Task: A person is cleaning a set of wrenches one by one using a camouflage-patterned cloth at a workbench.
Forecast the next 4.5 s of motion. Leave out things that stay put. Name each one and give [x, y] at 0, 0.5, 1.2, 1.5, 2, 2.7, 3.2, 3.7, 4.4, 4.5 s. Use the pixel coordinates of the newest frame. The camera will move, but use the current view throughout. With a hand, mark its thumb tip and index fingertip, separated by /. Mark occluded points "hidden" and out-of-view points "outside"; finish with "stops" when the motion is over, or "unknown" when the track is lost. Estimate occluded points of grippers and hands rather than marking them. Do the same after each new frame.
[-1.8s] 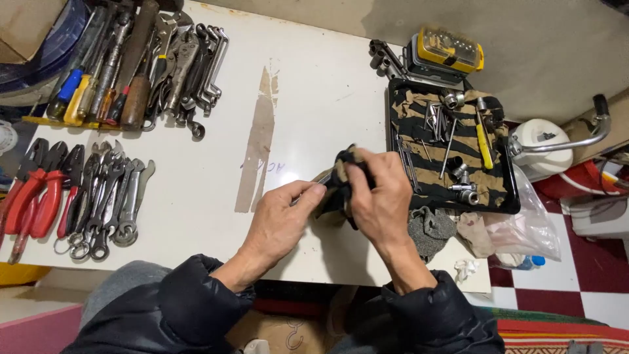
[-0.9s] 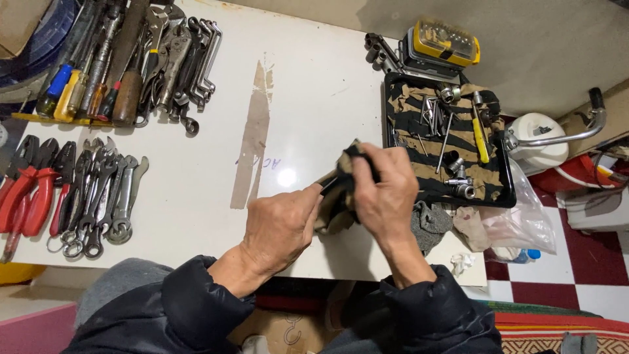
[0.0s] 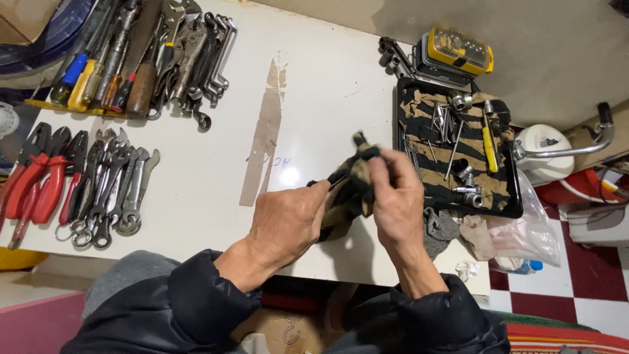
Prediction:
camouflage striped cloth: [349, 192] [340, 194] [342, 197] [346, 187] [344, 192] [348, 177] [344, 180] [371, 183] [364, 193] [366, 192]
dark open-ended wrench: [334, 185] hidden hidden hidden hidden [334, 187] [331, 188] [345, 181] [348, 198] [353, 202]
left hand: [321, 195]/[332, 191] [322, 204]/[330, 208] [324, 200]/[327, 210] [321, 200]/[329, 200] [322, 199]/[332, 197] [326, 188]/[337, 199] [325, 188]/[332, 197] [334, 187]/[334, 204] [340, 197]/[349, 222] [350, 202]/[356, 226]
right hand: [376, 158]/[371, 154] [347, 174]/[345, 169] [349, 176]/[347, 169] [367, 163]/[359, 159] [351, 171]/[349, 166] [359, 174]/[355, 165] [357, 173]/[355, 165] [410, 152]/[401, 146] [374, 175]/[377, 160] [379, 171]/[383, 158]

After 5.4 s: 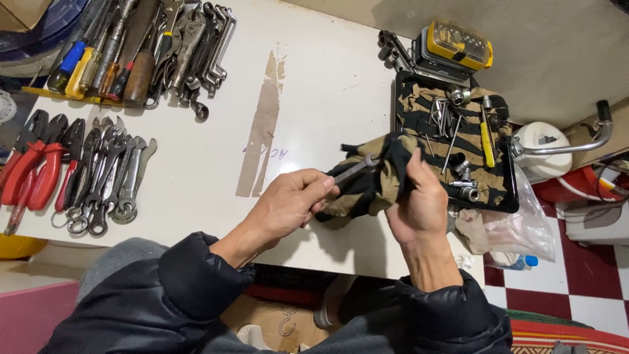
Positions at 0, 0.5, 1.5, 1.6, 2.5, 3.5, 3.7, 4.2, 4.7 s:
camouflage striped cloth: [371, 183] [361, 180] [341, 195] [340, 197] [357, 202] [334, 218] [348, 194] [335, 196] [334, 181]
dark open-ended wrench: [342, 177] [339, 182] [343, 169] [342, 169] [336, 182] [295, 151] [313, 156] hidden hidden
left hand: [331, 179]/[334, 196] [330, 189]/[343, 193] [328, 186]/[336, 212] [324, 184]/[332, 207] [320, 182]/[326, 197] [306, 146]/[320, 165] [306, 157]/[321, 177] [323, 173]/[326, 203] [324, 192]/[325, 199]
right hand: [416, 147]/[392, 141] [374, 157]/[371, 155] [343, 175]/[342, 165] [339, 176]/[340, 166] [372, 171]/[372, 157] [338, 183]/[333, 177] [372, 165]/[371, 148] [349, 175]/[348, 163] [342, 173]/[340, 162]

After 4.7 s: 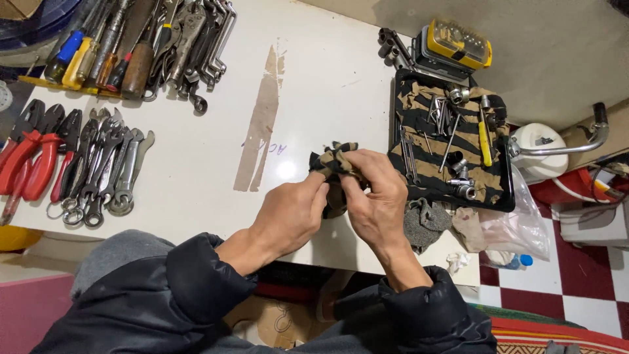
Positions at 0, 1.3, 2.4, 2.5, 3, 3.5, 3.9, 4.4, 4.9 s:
camouflage striped cloth: [334, 177] [330, 180] [348, 187] [349, 182] [341, 187] [340, 164] [366, 168] [343, 179] [342, 184]
dark open-ended wrench: hidden hidden [333, 179] [333, 179] [333, 184] [332, 178] [331, 173] [332, 192] hidden
left hand: [323, 187]/[324, 194] [313, 186]/[313, 197] [322, 191]/[324, 197] [322, 190]/[325, 195] [323, 189]/[321, 202] [329, 184]/[338, 195] [323, 174]/[338, 188] [331, 186]/[335, 195] [332, 182]/[336, 197]
right hand: [342, 169]/[340, 157] [336, 184]/[334, 165] [370, 153]/[369, 147] [376, 155]/[369, 146] [346, 163]/[348, 147] [349, 179]/[341, 162] [404, 152]/[394, 142] [356, 164]/[352, 158] [345, 178]/[344, 167]

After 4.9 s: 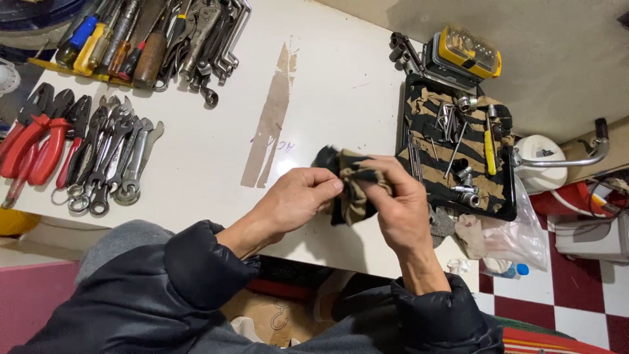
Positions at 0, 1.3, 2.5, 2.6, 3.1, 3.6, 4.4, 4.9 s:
camouflage striped cloth: [352, 185] [341, 194] [337, 183] [344, 177] [380, 163] [362, 196] [357, 192] [365, 201]
dark open-ended wrench: hidden [335, 170] [295, 120] [293, 120] [339, 157] [340, 169] [340, 188] [347, 196]
left hand: [341, 182]/[344, 197] [354, 182]/[349, 179] [326, 133]/[309, 143] [325, 132]/[309, 141] [335, 160]/[338, 180] [341, 187]/[334, 206] [336, 192]/[329, 210] [341, 193]/[337, 212]
right hand: [355, 180]/[355, 168] [361, 168]/[351, 161] [377, 198]/[379, 183] [388, 191]/[383, 176] [402, 147]/[381, 133] [370, 203]/[359, 171] [369, 218]/[360, 159] [355, 184]/[356, 168]

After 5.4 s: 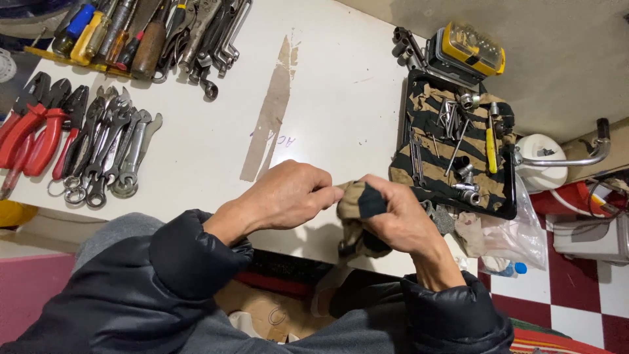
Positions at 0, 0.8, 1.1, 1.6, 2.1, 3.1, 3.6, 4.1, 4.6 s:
camouflage striped cloth: [361, 214] [359, 214] [373, 193] [357, 208] [379, 183] [361, 182] [310, 146] [331, 171] [355, 159]
dark open-ended wrench: [338, 190] [334, 185] [354, 193] [333, 180] [349, 178] [329, 157] [303, 119] [304, 120] [282, 114]
left hand: [335, 190]/[321, 211] [329, 188]/[320, 207] [344, 189]/[341, 208] [324, 178]/[318, 196] [339, 186]/[340, 198] [342, 174]/[339, 168] [316, 143]/[311, 139] [317, 146]/[316, 146] [307, 135]/[300, 128]
right hand: [350, 219]/[341, 208] [354, 216]/[339, 184] [375, 168]/[378, 156] [343, 200]/[337, 171] [411, 145]/[399, 151] [374, 174]/[368, 155] [419, 166]/[421, 151] [375, 174]/[372, 172] [452, 150]/[447, 152]

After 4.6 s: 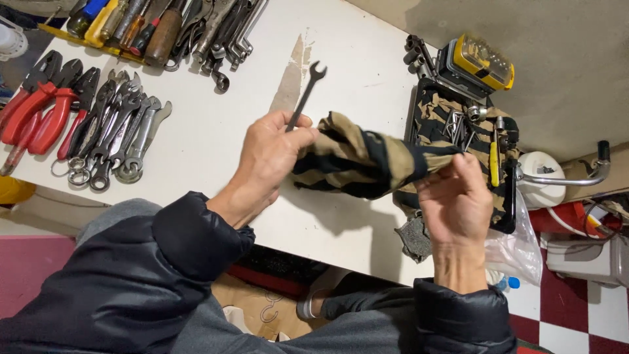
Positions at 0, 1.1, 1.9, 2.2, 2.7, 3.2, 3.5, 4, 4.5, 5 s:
camouflage striped cloth: [366, 160] [383, 149] [335, 181] [377, 168] [377, 166] [360, 206] [362, 204] [367, 184] [352, 206] [371, 198]
dark open-ended wrench: [298, 110] [298, 71] [319, 113] [334, 121] [355, 164] [352, 184] [353, 181] [350, 178] [358, 180] [365, 183]
left hand: [321, 133]/[314, 125] [317, 93]/[322, 91] [339, 125]/[333, 137] [336, 123]/[335, 145] [349, 169]/[349, 181] [342, 182]/[338, 195] [345, 181]/[339, 192] [340, 179]/[336, 192] [337, 182]/[334, 194] [359, 187]/[357, 204]
right hand: [461, 159]/[457, 161] [499, 160]/[505, 171] [350, 210]/[353, 208] [421, 165]/[410, 163] [382, 166]/[385, 152] [366, 196]/[362, 180] [368, 186]/[367, 182] [376, 179]/[369, 172] [358, 199]/[351, 185] [402, 164]/[389, 175]

